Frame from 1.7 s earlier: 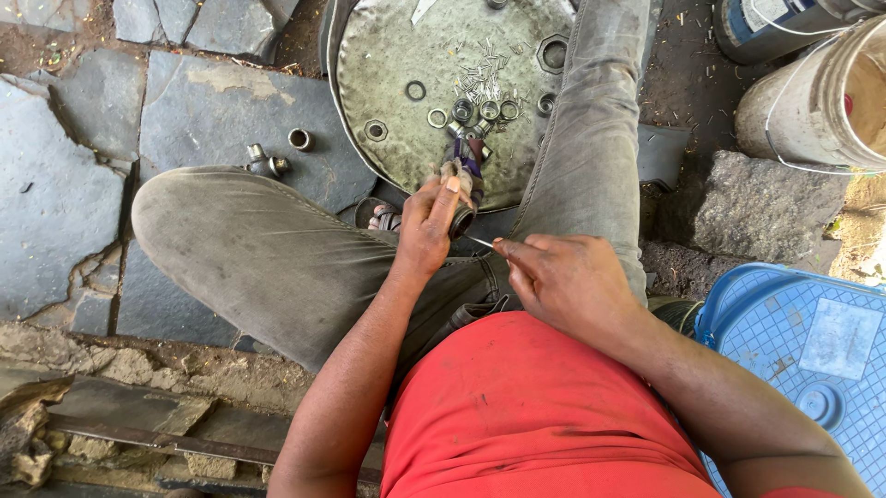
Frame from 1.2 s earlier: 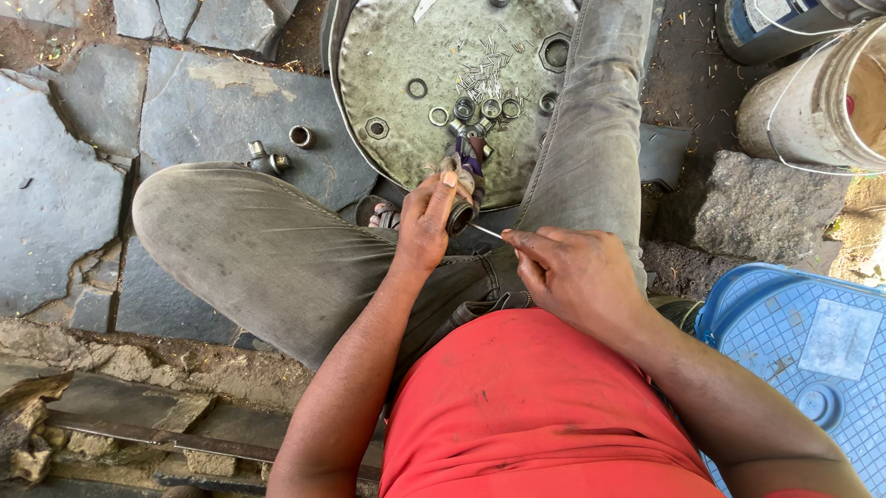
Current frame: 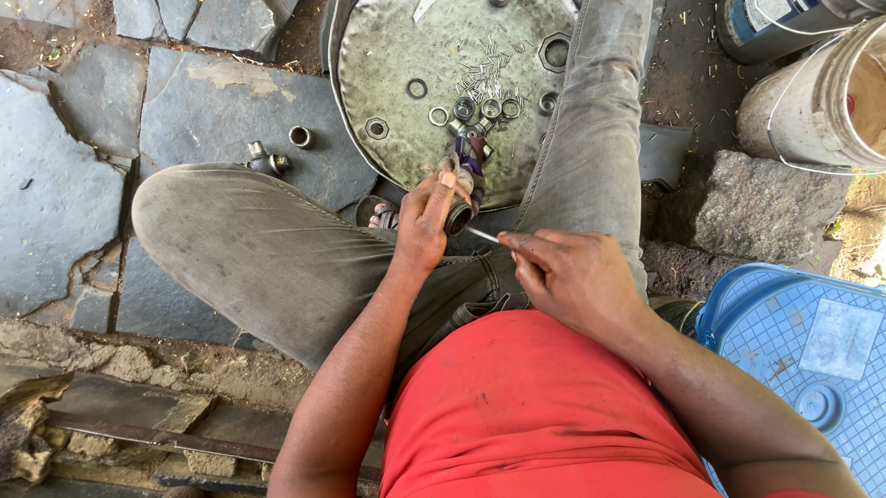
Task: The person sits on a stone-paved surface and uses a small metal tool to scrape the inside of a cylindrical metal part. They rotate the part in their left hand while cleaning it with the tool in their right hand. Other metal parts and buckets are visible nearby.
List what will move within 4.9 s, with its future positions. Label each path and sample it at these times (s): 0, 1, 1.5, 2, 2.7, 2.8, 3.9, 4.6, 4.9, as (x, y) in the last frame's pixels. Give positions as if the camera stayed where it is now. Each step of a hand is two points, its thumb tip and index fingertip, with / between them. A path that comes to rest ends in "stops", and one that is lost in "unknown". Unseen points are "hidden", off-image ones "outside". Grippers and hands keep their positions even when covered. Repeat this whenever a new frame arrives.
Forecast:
cylindrical metal part: (457, 217) (455, 218) (455, 216) (439, 207) (425, 206) (425, 204) (456, 223) (443, 215) (446, 217)
thin metal scraping tool: (491, 238) (489, 243) (490, 230) (516, 203) (472, 217) (479, 231) (497, 268) (473, 253) (473, 257)
dirty beige and purple rag: (464, 167) (464, 170) (465, 167) (462, 174) (461, 176) (460, 176) (446, 174) (445, 166) (443, 166)
left hand: (445, 179)/(463, 200) (442, 178)/(463, 202) (440, 177)/(463, 204) (419, 165)/(453, 200) (402, 165)/(429, 192) (400, 165)/(427, 188) (444, 181)/(471, 214) (434, 174)/(460, 204) (435, 176)/(464, 208)
right hand: (519, 260)/(505, 242) (518, 264)/(502, 245) (511, 253)/(497, 230) (542, 228)/(533, 201) (486, 231)/(478, 241) (484, 234)/(475, 245) (495, 271)/(474, 258) (477, 254)/(463, 262) (474, 263)/(466, 266)

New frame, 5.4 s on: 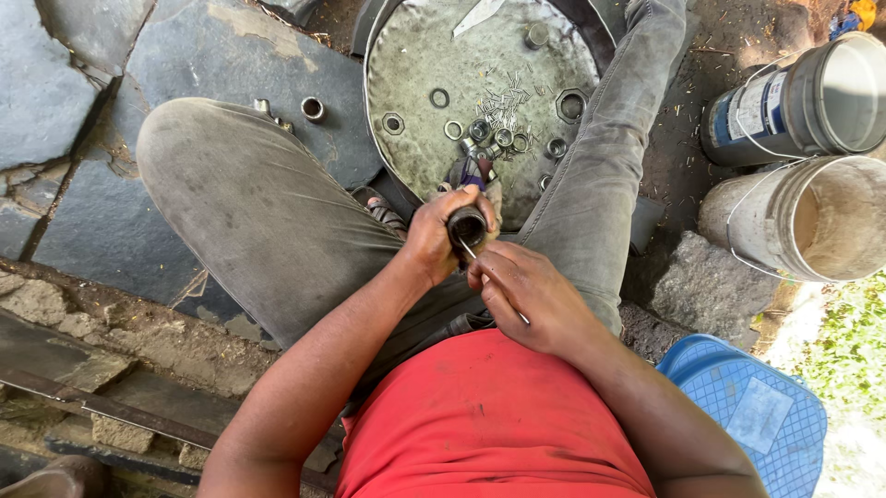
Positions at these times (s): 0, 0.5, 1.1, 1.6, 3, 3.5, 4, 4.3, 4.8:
thin metal scraping tool: (491, 279) (489, 275) (476, 270) (474, 261) (471, 270) (556, 236) (499, 226) (510, 218) (523, 219)
dirty beige and purple rag: (475, 177) (473, 177) (474, 176) (476, 178) (485, 190) (485, 201) (489, 182) stops
left hand: (467, 183)/(486, 219) (465, 183)/(483, 221) (460, 180)/(480, 211) (454, 181)/(474, 207) (451, 183)/(469, 211) (444, 181)/(464, 210) (447, 188)/(473, 200) (447, 189)/(474, 202) (442, 186)/(471, 208)
right hand: (487, 291)/(481, 282) (487, 287)/(483, 280) (471, 288)/(471, 277) (466, 277)/(468, 267) (463, 284)/(465, 275) (553, 251)/(538, 233) (466, 261)/(483, 209) (465, 258)/(497, 207) (476, 263)/(509, 207)

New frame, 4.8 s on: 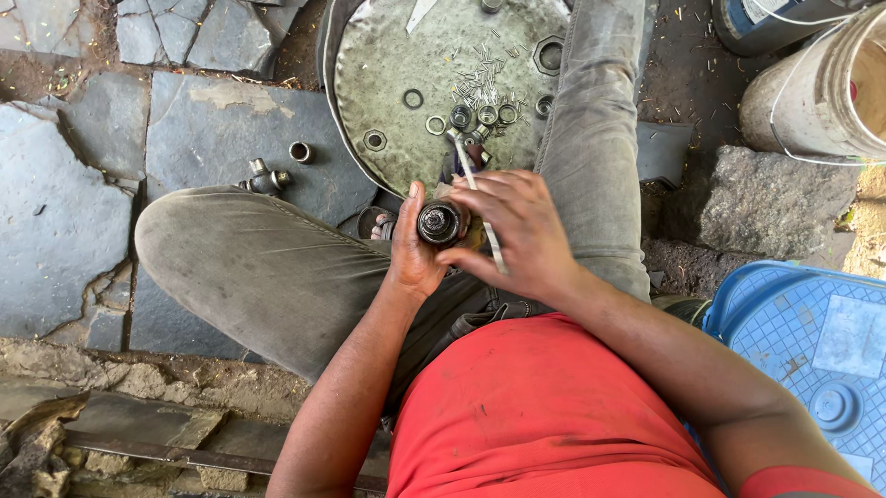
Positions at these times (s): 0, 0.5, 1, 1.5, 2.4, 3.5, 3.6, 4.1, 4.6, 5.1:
thin metal scraping tool: (479, 203) (492, 275) (466, 267) (461, 262) (445, 258) (455, 269) (455, 271) (463, 274) (469, 257) (487, 248)
dirty beige and purple rag: (455, 169) (458, 194) (458, 187) (458, 184) (461, 188) (463, 186) (464, 187) (463, 186) (456, 194) (455, 192)
left hand: (411, 188)/(449, 200) (422, 195)/(455, 229) (430, 196)/(456, 234) (430, 194)/(457, 234) (422, 190)/(448, 225) (423, 188)/(449, 220) (424, 189)/(449, 222) (423, 188)/(451, 221) (404, 188)/(440, 217) (413, 192)/(441, 222)
right hand: (445, 260)/(459, 196) (495, 284)/(493, 290) (480, 295)/(478, 291) (476, 293)/(479, 290) (449, 296)/(452, 289) (446, 291)/(450, 281) (447, 292)/(451, 284) (455, 288)/(455, 283) (459, 270)/(460, 266) (481, 259)/(487, 265)

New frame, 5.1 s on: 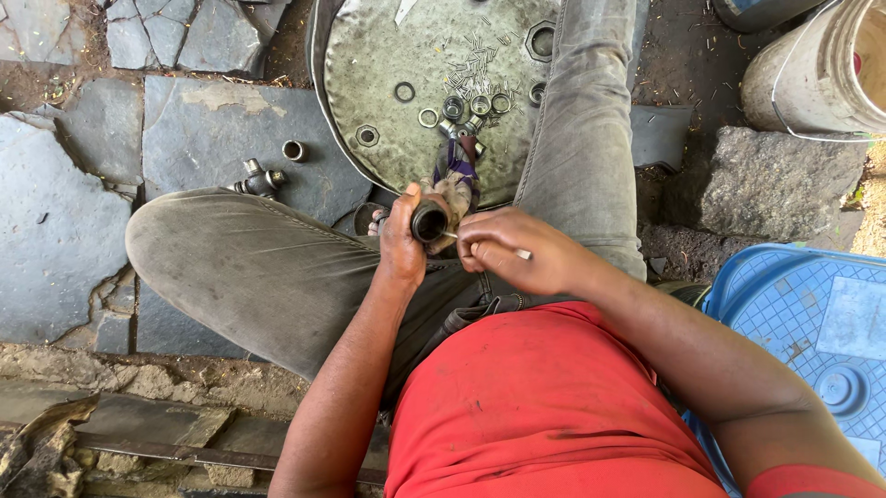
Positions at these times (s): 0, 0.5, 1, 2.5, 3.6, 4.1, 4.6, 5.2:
cylindrical metal part: (429, 221) (431, 219) (440, 220) (456, 228) (426, 239) (427, 236) stops
thin metal scraping tool: (482, 243) (474, 256) (479, 258) (470, 281) (427, 312) (437, 311) (458, 304) (463, 294)
dirty beige and purple rag: (451, 187) (454, 188) (456, 185) (449, 184) (403, 203) (411, 204) (446, 203) (442, 201)
left hand: (409, 188)/(438, 217) (408, 189)/(443, 214) (420, 189)/(444, 199) (447, 189)/(472, 226) (403, 206)/(437, 232) (404, 200)/(437, 228) (417, 202)/(449, 228) (414, 206)/(450, 235)
right hand: (476, 255)/(482, 261) (465, 269)/(465, 264) (467, 269)/(469, 263) (460, 295)/(457, 293) (425, 331)/(416, 322) (433, 325)/(423, 321) (456, 321)/(450, 319) (458, 307)/(453, 306)

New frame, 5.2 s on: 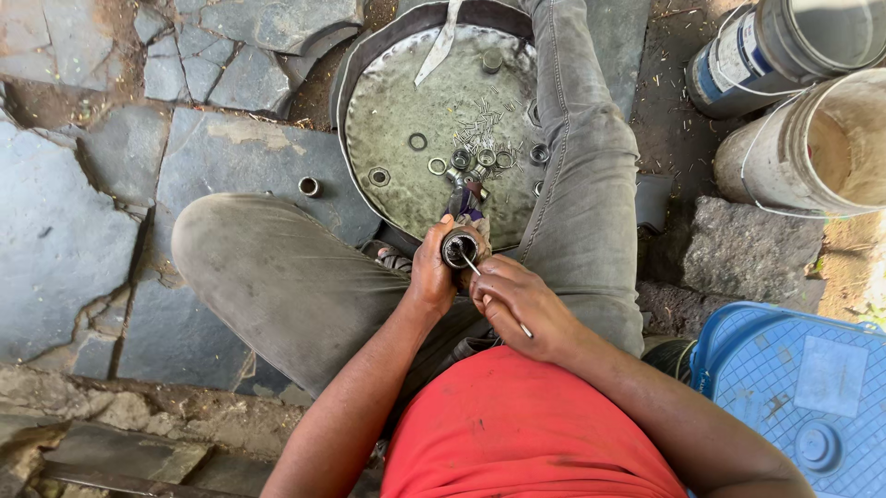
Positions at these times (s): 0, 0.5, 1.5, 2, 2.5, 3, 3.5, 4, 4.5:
cylindrical metal part: (460, 248) (460, 250) (411, 245) (435, 231) (449, 241) (452, 246) (454, 244) (417, 233) (398, 234)
thin metal scraping tool: (494, 292) (494, 286) (495, 289) (527, 266) (494, 249) (500, 250) stops
dirty beige and purple rag: (469, 214) (474, 213) (458, 224) (461, 209) (472, 207) (471, 208) (471, 207) (463, 215) (450, 219)
left hand: (443, 217)/(475, 246) (441, 220)/(472, 242) (397, 223)/(427, 246) (414, 208)/(435, 213) (435, 218)/(458, 226) (439, 218)/(464, 234) (442, 213)/(467, 235) (399, 212)/(426, 223) (380, 213)/(415, 235)
right hand: (489, 304)/(484, 302) (487, 301)/(486, 294) (486, 296)/(483, 295) (541, 278)/(539, 298) (489, 256)/(482, 267) (494, 256)/(494, 270) (500, 268)/(497, 280) (513, 285)/(511, 282) (534, 249)/(536, 272)

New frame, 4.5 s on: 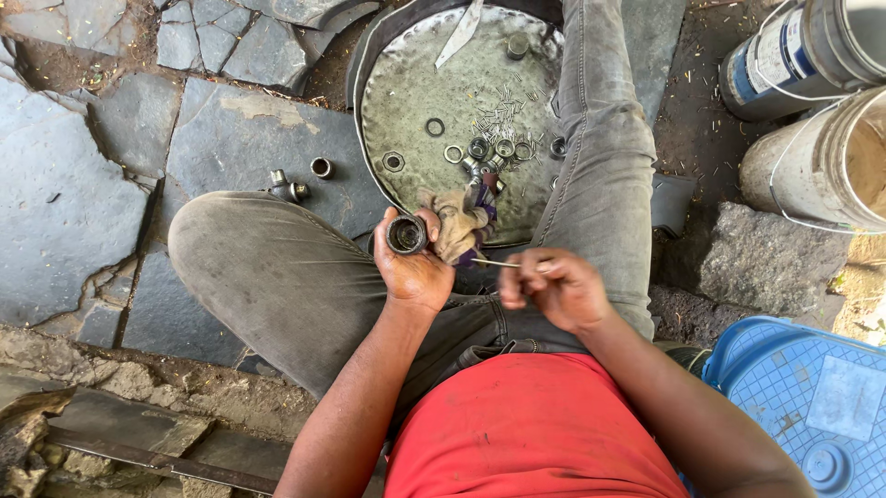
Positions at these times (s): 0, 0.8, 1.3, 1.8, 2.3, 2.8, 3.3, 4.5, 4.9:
cylindrical metal part: (404, 235) (466, 250) stops
thin metal scraping tool: (512, 264) (520, 279) (520, 274) (510, 296) (515, 295) (512, 294) (517, 297) (518, 280) (507, 284)
dirty beige and purple rag: (460, 223) (474, 212) stops
left hand: (387, 211)/(422, 239) (444, 218)/(468, 223) (443, 217)/(465, 225) (442, 219)/(473, 246) (441, 220)/(468, 241) (441, 220)/(469, 246) (441, 220)/(470, 249) (445, 223)/(465, 234) (445, 223)/(464, 236)
right hand: (546, 263)/(546, 287) (511, 290)/(513, 291) (514, 278)/(513, 293) (500, 305)/(502, 305) (499, 296)/(502, 293) (497, 305)/(500, 303) (499, 305)/(501, 301) (503, 285)/(502, 284) (498, 292)/(495, 297)

